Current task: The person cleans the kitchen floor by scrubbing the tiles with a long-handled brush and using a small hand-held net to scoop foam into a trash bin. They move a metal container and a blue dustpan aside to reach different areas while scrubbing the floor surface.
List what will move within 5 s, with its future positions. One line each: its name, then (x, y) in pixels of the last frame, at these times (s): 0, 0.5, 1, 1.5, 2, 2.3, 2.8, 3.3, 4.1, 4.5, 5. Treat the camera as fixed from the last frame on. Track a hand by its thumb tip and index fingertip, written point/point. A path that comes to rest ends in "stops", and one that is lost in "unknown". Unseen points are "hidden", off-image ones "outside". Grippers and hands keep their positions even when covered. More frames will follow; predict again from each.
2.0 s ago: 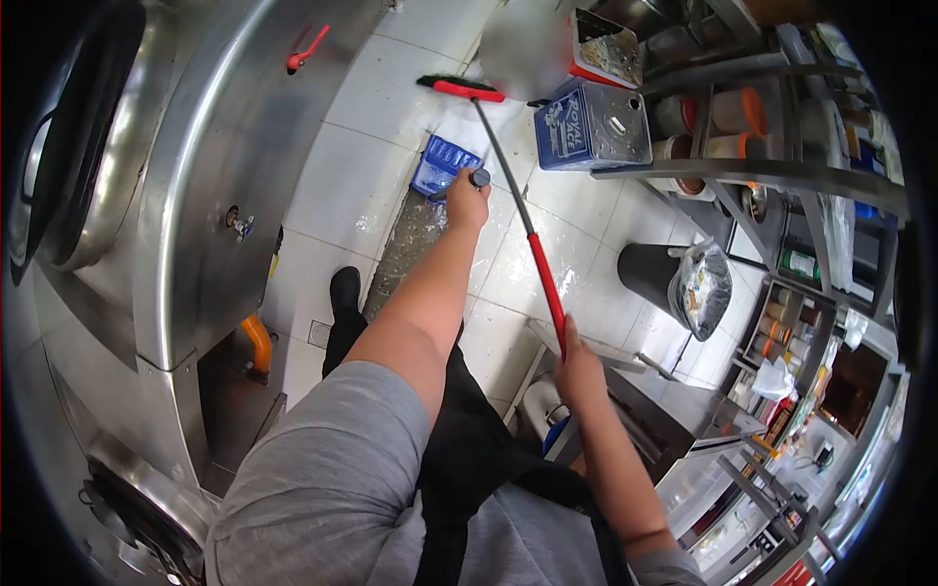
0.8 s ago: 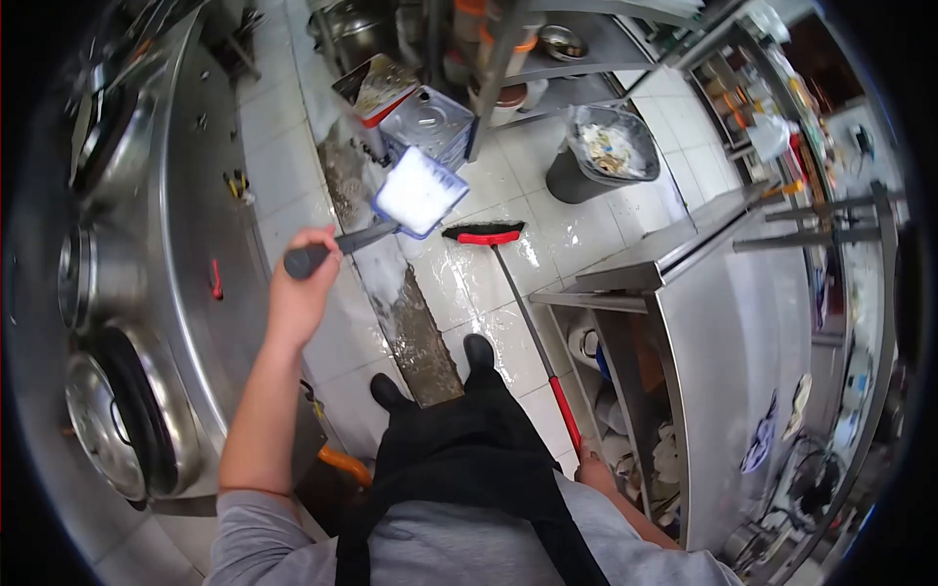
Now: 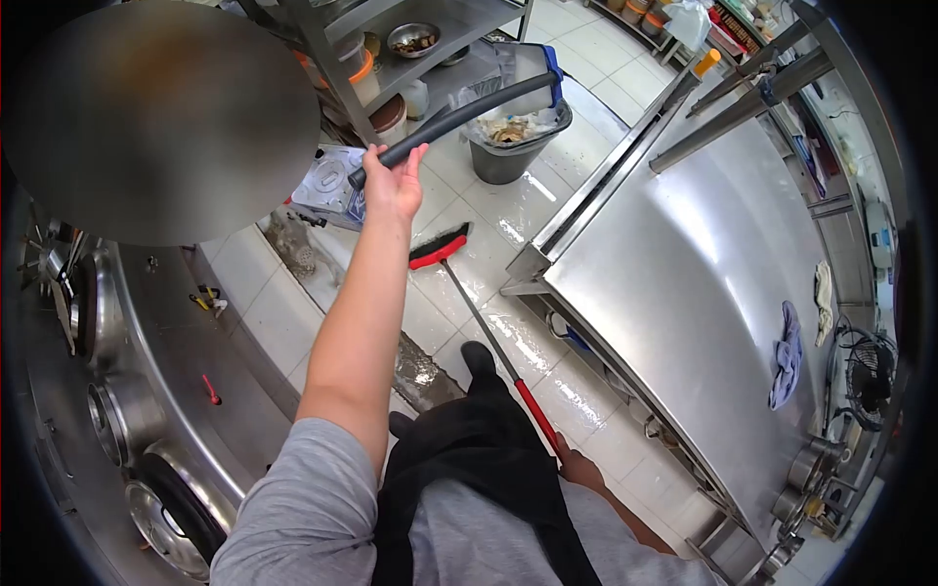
red and gray long-handled broom: (519, 382) (511, 383) (527, 387) (393, 371) (324, 336) (370, 370) (422, 409) (394, 396) (318, 330) (370, 361) (414, 401)
blue dustpan with gray handle: (535, 81) (478, 90) (286, 320) (327, 422) (364, 416) (341, 399) (332, 379) (330, 375) stops
left hand: (370, 143)/(387, 146) (342, 199)/(359, 197) (260, 422)/(254, 425) (350, 469)/(345, 468) (390, 448)/(386, 449) (359, 418)/(356, 419) (332, 381)/(330, 382) (335, 388)/(331, 387) (332, 379)/(333, 380) (329, 375)/(331, 376) (333, 371)/(334, 372)
right hand: (560, 464)/(562, 433) (560, 470)/(561, 431) (591, 466)/(587, 430) (478, 442)/(459, 401) (385, 353)/(362, 329) (447, 405)/(419, 377) (504, 463)/(473, 431) (479, 458)/(443, 423) (379, 348)/(359, 324) (442, 396)/(418, 366) (490, 452)/(463, 414)

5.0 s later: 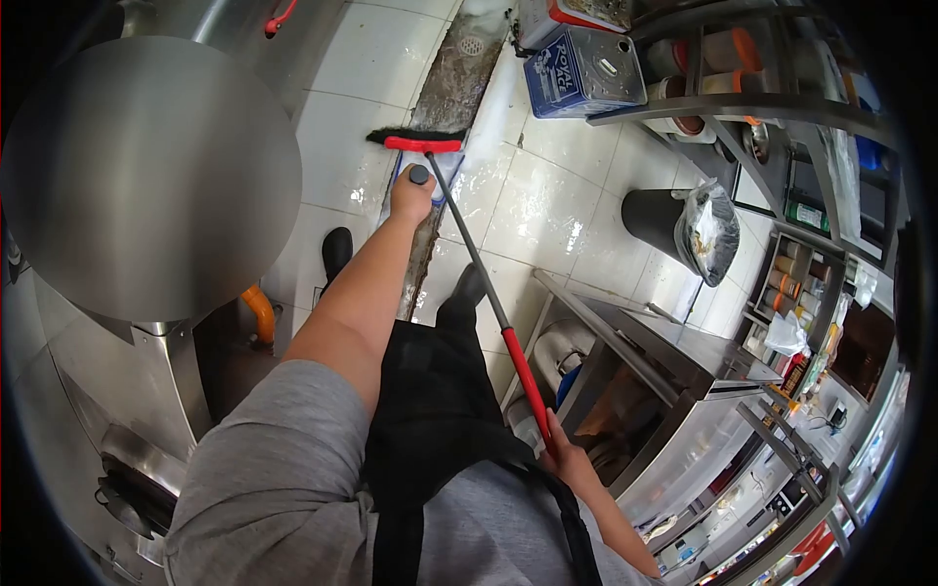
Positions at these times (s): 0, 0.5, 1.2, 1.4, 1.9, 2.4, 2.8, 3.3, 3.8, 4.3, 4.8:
red and gray long-handled broom: (509, 331) (524, 267) (508, 353) (519, 344) (539, 240) (547, 213) (547, 220) (586, 289) (561, 342) (598, 359) (612, 363)
blue dustpan with gray handle: (431, 171) (429, 172) (441, 176) (462, 156) (495, 68) (519, 50) (519, 53) (487, 62) (721, 159) (811, 302) (778, 298)
left hand: (430, 177)/(428, 178) (428, 184)/(422, 182) (428, 181)/(423, 179) (447, 160)/(439, 154) (501, 43)/(500, 39) (549, 21)/(545, 18) (549, 23)/(543, 20) (390, 83)/(382, 73) (539, 144)/(553, 130) (725, 333)/(724, 340) (680, 313)/(677, 314)
right hand: (543, 455)/(557, 406) (566, 397)/(572, 350) (541, 479)/(552, 430) (553, 478)/(563, 426) (560, 388)/(574, 329) (555, 364)/(568, 307) (552, 372)/(566, 315) (587, 468)/(606, 406) (523, 449)/(555, 410) (569, 455)/(585, 414) (589, 449)/(602, 413)

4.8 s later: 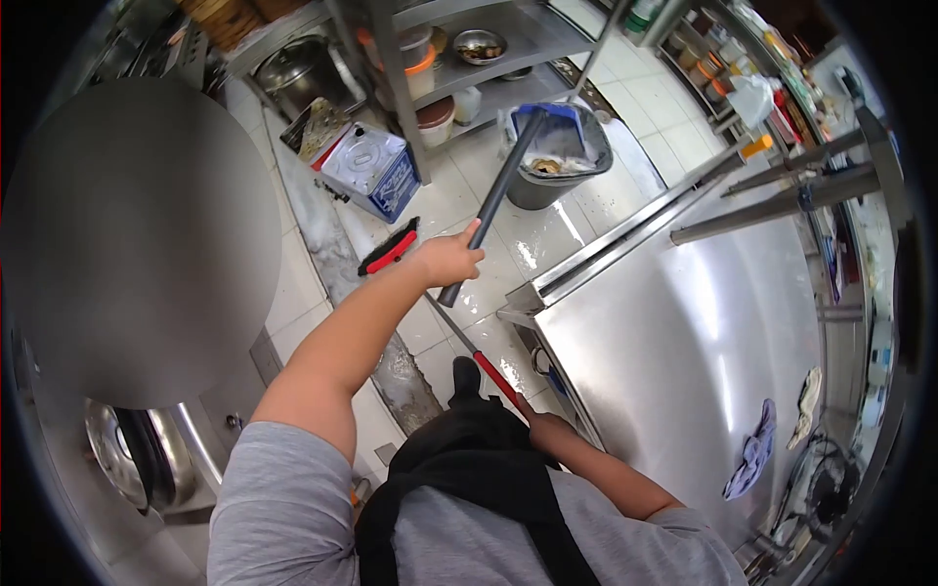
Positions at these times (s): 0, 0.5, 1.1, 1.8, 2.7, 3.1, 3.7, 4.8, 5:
red and gray long-handled broom: (478, 353) (462, 401) (416, 506) (328, 343) (297, 221) (327, 250) (363, 332) (356, 288) (361, 288)
blue dustpan with gray handle: (547, 127) (333, 331) (279, 554) (310, 481) (313, 374) (296, 339) (297, 328) (308, 356) (310, 359)
left hand: (463, 271)/(470, 271) (352, 418)/(350, 421) (343, 580)/(339, 585) (353, 519)/(347, 521) (341, 407)/(334, 406) (322, 348)/(317, 348) (325, 326)/(321, 324) (338, 367)/(332, 366) (342, 369)/(335, 368)
right hand: (534, 432)/(523, 393) (541, 461)/(524, 422) (474, 495)/(440, 491) (325, 256)/(322, 279) (348, 195)/(339, 182) (384, 261)/(373, 239) (415, 371)/(398, 334) (417, 301)/(389, 278) (423, 290)/(393, 270)

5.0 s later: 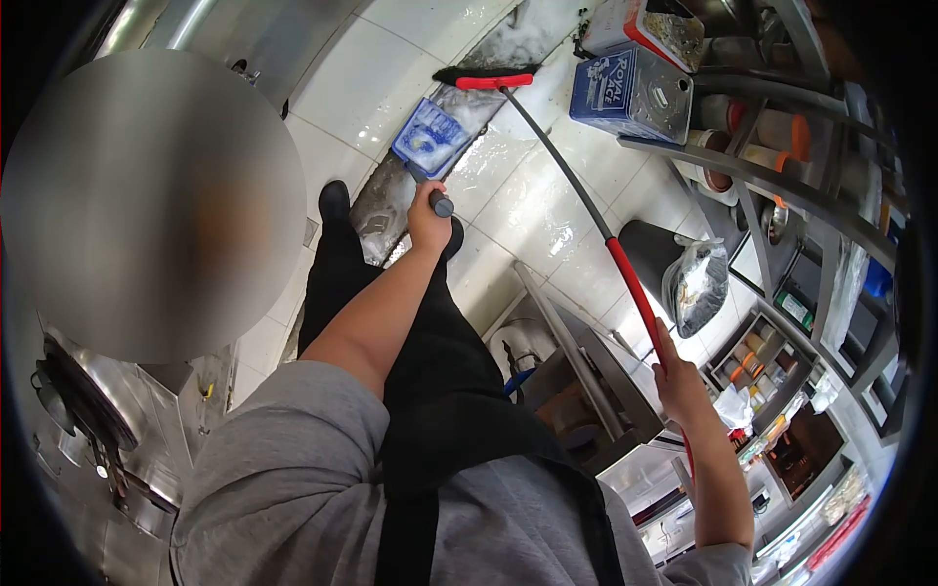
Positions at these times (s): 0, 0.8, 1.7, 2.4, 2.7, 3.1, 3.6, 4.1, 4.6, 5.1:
red and gray long-handled broom: (613, 242) (659, 280) (544, 345) (631, 213) (639, 238) (661, 270) (563, 286) (532, 345) (532, 360) (565, 236)
blue dustpan with gray handle: (429, 141) (435, 144) (443, 135) (434, 142) (435, 139) (436, 135) (443, 136) (447, 136) (515, 107) (583, 7)
left hand: (444, 198)/(442, 190) (450, 199)/(450, 191) (459, 182)/(452, 172) (453, 194)/(442, 186) (454, 190)/(448, 177) (457, 187)/(453, 175) (466, 182)/(463, 171) (465, 187)/(465, 176) (516, 150)/(511, 139) (590, 41)/(591, 27)
right hand: (658, 369)/(666, 318) (701, 414)/(711, 364) (590, 458)/(583, 448) (682, 333)/(685, 282) (696, 359)/(699, 306) (709, 403)/(716, 351) (600, 418)/(613, 367) (558, 469)/(574, 420) (538, 475)/(557, 434) (545, 423)/(575, 357)

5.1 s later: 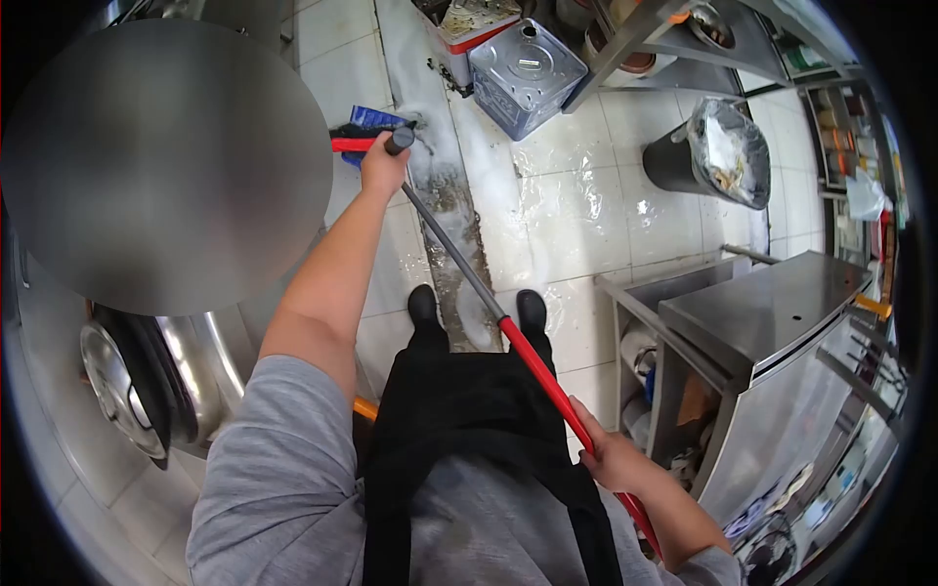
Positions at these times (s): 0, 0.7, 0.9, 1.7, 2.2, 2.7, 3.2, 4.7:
red and gray long-handled broom: (506, 321) (487, 326) (508, 340) (619, 423) (613, 418) (614, 418) (571, 405) (401, 143)
blue dustpan with gray handle: (375, 138) (365, 107) (374, 138) (656, 189) (810, 212) (834, 199) (308, 256) (377, 244)
left hand: (407, 149)/(398, 138) (399, 125)/(392, 113) (359, 167)/(356, 165) (483, 317)/(483, 311) (720, 260)/(719, 256) (680, 327)/(691, 325) (343, 340)/(338, 335) (414, 271)/(408, 272)
right hand: (585, 458)/(581, 395) (553, 480)/(557, 415) (576, 491)/(580, 427) (596, 514)/(619, 478) (580, 501)/(607, 470) (589, 492)/(611, 460) (578, 473)/(598, 430) (480, 229)/(479, 199)

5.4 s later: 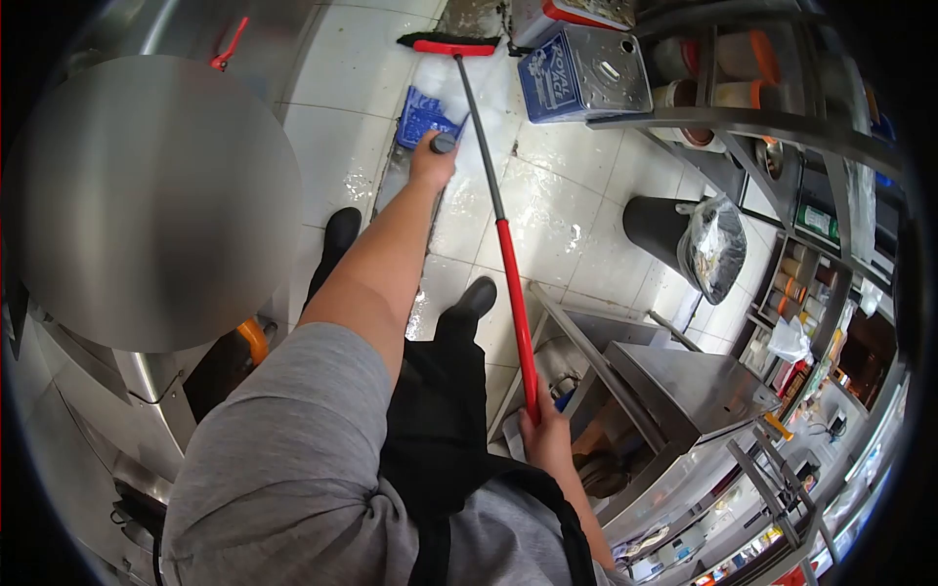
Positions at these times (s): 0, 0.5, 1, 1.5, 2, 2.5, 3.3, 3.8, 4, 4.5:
red and gray long-handled broom: (503, 224) (491, 351) (518, 411) (532, 399) (542, 413) (547, 414) (575, 404) (532, 71) (517, 68) (497, 204)
blue dustpan with gray handle: (431, 122) (444, 125) (429, 74) (741, 369) (800, 419) (813, 388) (400, 267) (392, 228) (403, 213) (424, 172)
left hand: (459, 144)/(448, 141) (438, 144)/(432, 144) (361, 166)/(358, 161) (721, 389)/(727, 372) (782, 420)/(788, 422) (742, 401)/(741, 393) (378, 339)/(374, 333) (410, 285)/(404, 278) (417, 266)/(412, 258) (435, 207)/(428, 201)
right hand: (523, 413)/(545, 371) (508, 509)/(521, 476) (479, 518)/(496, 487) (484, 510)/(499, 486) (496, 509)/(510, 488) (501, 500)/(521, 482) (559, 532)/(573, 505) (559, 188)/(567, 152) (542, 168)/(548, 140) (514, 348)/(534, 310)

